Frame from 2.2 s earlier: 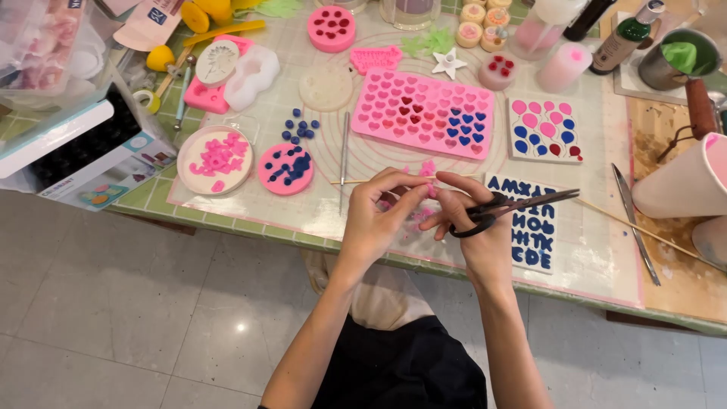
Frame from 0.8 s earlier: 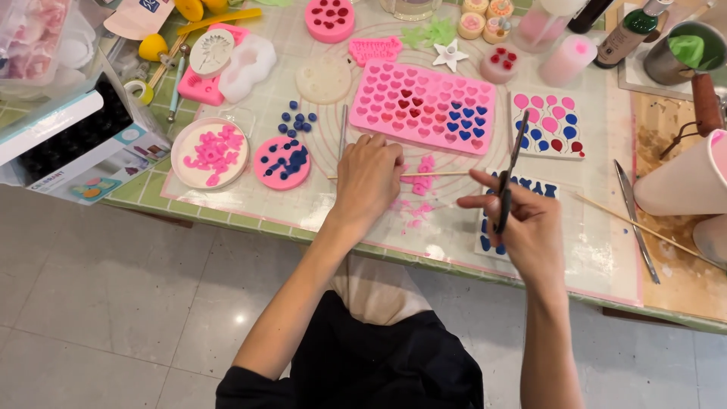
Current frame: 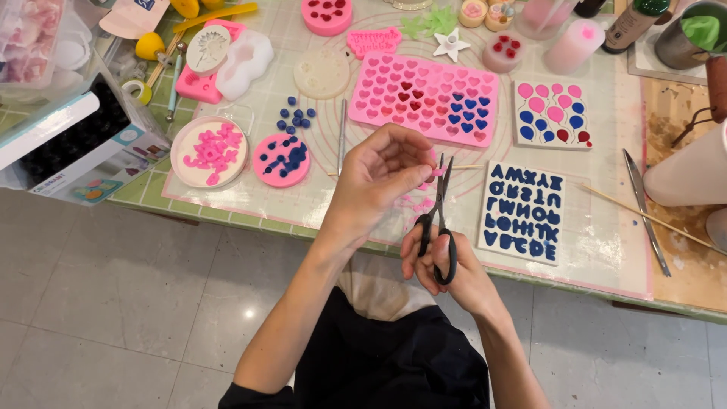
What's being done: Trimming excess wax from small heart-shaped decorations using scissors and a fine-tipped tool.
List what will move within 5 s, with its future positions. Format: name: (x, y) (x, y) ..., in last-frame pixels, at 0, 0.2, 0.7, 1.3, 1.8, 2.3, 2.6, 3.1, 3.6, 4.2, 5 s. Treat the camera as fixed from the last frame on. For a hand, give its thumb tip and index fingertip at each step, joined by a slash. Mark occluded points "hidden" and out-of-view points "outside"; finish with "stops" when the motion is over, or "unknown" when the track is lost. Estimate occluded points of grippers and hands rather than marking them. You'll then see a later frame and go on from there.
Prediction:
black-handled scissors: (440, 210) (441, 211) (441, 213) (445, 220) (449, 220) (441, 222) (439, 220) (441, 222) (441, 227) (460, 213) (447, 217)
small pink wax piece: (437, 173) (440, 175) (439, 175) (434, 175) (423, 160) (426, 159) (426, 159) (429, 160) (424, 165) (424, 163) (434, 166)
left hand: (428, 174)/(426, 148) (429, 175)/(426, 149) (430, 173)/(423, 145) (428, 169)/(420, 142) (417, 161)/(408, 141) (421, 162)/(413, 139) (420, 159)/(410, 131) (421, 160)/(412, 132) (420, 163)/(413, 136) (413, 163)/(407, 135) (426, 175)/(411, 151)
right hand: (447, 235)/(404, 254) (447, 240)/(409, 255) (439, 241)/(418, 258) (439, 245)/(437, 270) (443, 247)/(437, 274) (433, 251)/(433, 274) (432, 249)/(433, 272) (434, 250)/(435, 277) (433, 250)/(441, 280) (449, 230)/(439, 263) (440, 238)/(425, 257)

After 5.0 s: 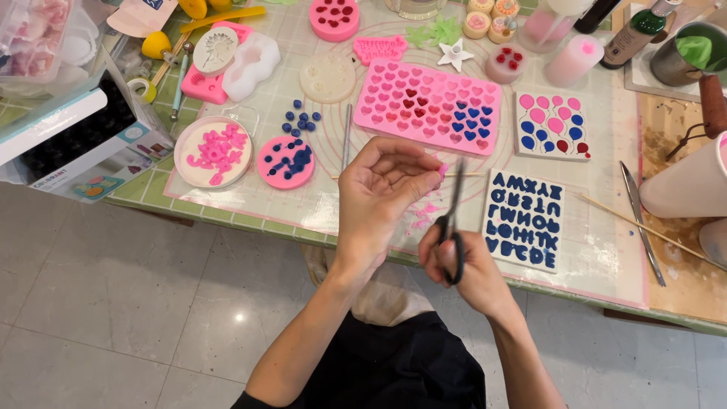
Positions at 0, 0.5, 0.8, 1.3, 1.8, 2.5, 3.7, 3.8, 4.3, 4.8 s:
black-handled scissors: (452, 220) (509, 182) (518, 186) (492, 208) (448, 224) (446, 220) (447, 220) (446, 219) (449, 221) (498, 185)
small pink wax piece: (442, 169) (462, 207) (453, 208) (435, 185) (429, 180) (429, 178) (427, 175) (428, 175) (430, 174) (433, 191)
left hand: (434, 178)/(420, 154) (430, 210)/(452, 197) (435, 212)/(452, 196) (425, 197)/(434, 192) (417, 181)/(424, 176) (420, 178)/(426, 172) (417, 175)/(424, 171) (418, 176)/(424, 171) (420, 176)/(427, 171) (421, 189)/(429, 181)
right hand: (445, 241)/(428, 260) (468, 201)/(455, 217) (459, 218)/(450, 215) (458, 232)/(450, 245) (440, 260)/(467, 259) (443, 252)/(471, 255) (439, 253)/(472, 259) (439, 252)/(473, 259) (452, 249)/(476, 260) (460, 197)/(433, 211)

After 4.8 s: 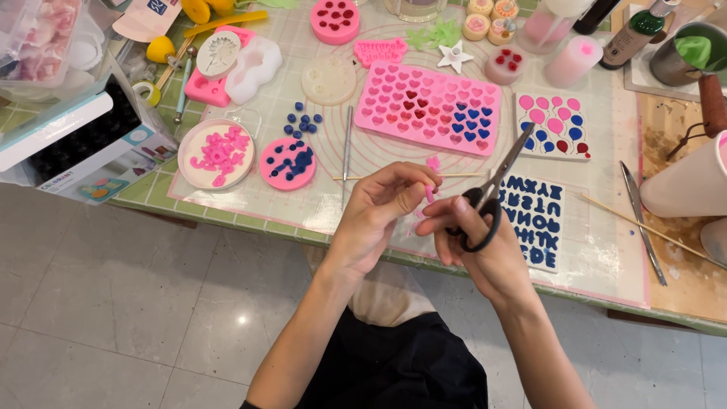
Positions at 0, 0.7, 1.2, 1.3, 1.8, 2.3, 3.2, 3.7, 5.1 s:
black-handled scissors: (494, 187) (503, 202) (502, 190) (494, 188) (472, 210) (435, 239) (438, 238) (439, 236) (490, 174)
small pink wax piece: (429, 193) (430, 189) (437, 193) (436, 195) (416, 177) (430, 183) (428, 184) (431, 183) (439, 195)
left hand: (418, 191)/(425, 183) (423, 189)/(432, 180) (429, 188)/(436, 185) (428, 193)/(432, 189) (406, 176)/(415, 173) (418, 179)/(425, 172) (420, 178)/(426, 172) (422, 178)/(427, 173) (429, 198)/(432, 189)
right hand: (457, 200)/(430, 213) (433, 202)/(427, 196) (446, 202)/(431, 203) (448, 201)/(432, 206) (474, 217)/(422, 251) (437, 261)/(429, 292) (429, 258)/(432, 289) (431, 258)/(435, 292) (452, 195)/(435, 203)

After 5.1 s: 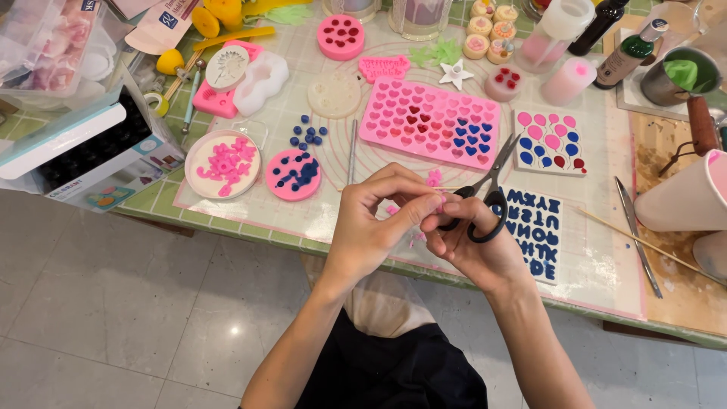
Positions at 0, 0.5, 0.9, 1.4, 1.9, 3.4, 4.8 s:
black-handled scissors: (491, 182) (483, 184) (475, 189) (472, 174) (491, 173) (511, 175) (490, 164)
small pink wax piece: (442, 201) (435, 202) (427, 199) (419, 187) (437, 181) (433, 176) hidden
left hand: (433, 204)/(436, 195) (428, 203)/(432, 196) (421, 198)/(423, 193) (412, 178)/(411, 182) (435, 171)/(439, 170) (423, 173)/(423, 155) (384, 189)/(386, 182)
right hand: (454, 202)/(438, 209) (450, 201)/(436, 212) (437, 202)/(423, 211) (429, 190)/(415, 201) (454, 180)/(439, 196) (454, 170)/(439, 182) (484, 180)/(462, 188)

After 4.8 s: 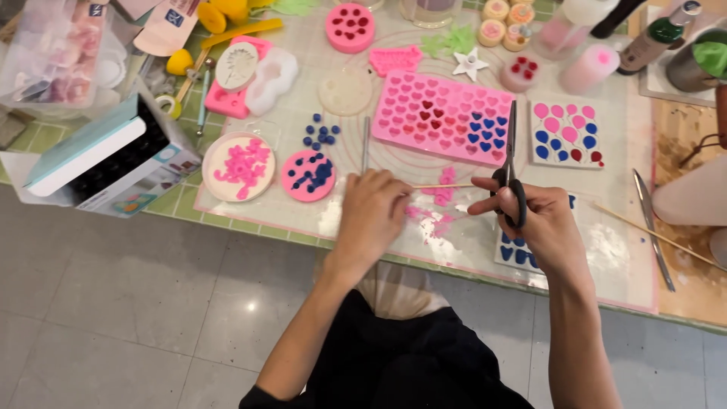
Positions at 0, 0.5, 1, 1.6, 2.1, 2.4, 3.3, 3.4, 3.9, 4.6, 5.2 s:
black-handled scissors: (510, 170) (538, 187) (490, 189) (517, 176) (510, 159) (529, 165) (530, 168) (534, 169) (529, 174) (534, 182) (518, 181)
small pink wax piece: hidden hidden (452, 179) (456, 162) (465, 193) (467, 188) (469, 188) (469, 188) (457, 183) (469, 195) (473, 195)
left hand: (401, 195)/(403, 188) (446, 171)/(444, 168) (449, 179)/(452, 166) (447, 162)/(452, 158) (455, 197)/(465, 181) (462, 196)/(470, 175) (460, 195)/(465, 181) (459, 194)/(464, 179) (449, 186)/(450, 169) (455, 198)/(458, 188) (465, 197)/(463, 187)
right hand: (504, 187)/(480, 193) (512, 208)/(502, 206) (474, 213)/(465, 208) (484, 200)/(473, 198) (485, 182)/(470, 195) (479, 192)/(471, 189) (481, 193)/(473, 198) (479, 191)/(470, 198) (477, 187)/(469, 181) (479, 198)/(476, 201) (478, 204)/(472, 204)

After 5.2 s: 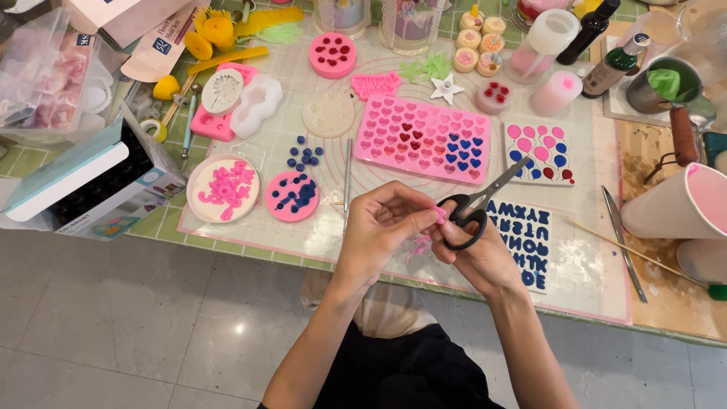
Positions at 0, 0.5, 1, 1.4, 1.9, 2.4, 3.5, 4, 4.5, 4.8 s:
black-handled scissors: (483, 200) (502, 199) (518, 194) (492, 198) (495, 200) (498, 208) (503, 214) (502, 208) (501, 208) (509, 214)
small pink wax piece: (441, 215) (440, 215) (446, 206) (336, 184) hidden hidden hidden hidden hidden hidden
small pink wax piece: hidden hidden hidden hidden hidden (406, 202) (443, 220) (441, 219) (422, 212) (447, 218)
left hand: (431, 217)/(430, 207) (433, 213)/(437, 195) (437, 211)/(441, 204) (324, 193)/(326, 189) (322, 191)/(319, 183) (398, 208)/(406, 199) (436, 230)/(440, 222) (431, 220)/(434, 219) (416, 214)/(422, 211) (441, 227)/(447, 227)
right hand: (446, 222)/(441, 223) (450, 221)/(444, 215) (460, 209)/(455, 207) (454, 217)/(452, 214) (466, 215)/(482, 220) (470, 225)/(477, 225) (452, 226)/(449, 220) (456, 221)/(445, 212) (452, 226)/(454, 207) (456, 221)/(452, 212)

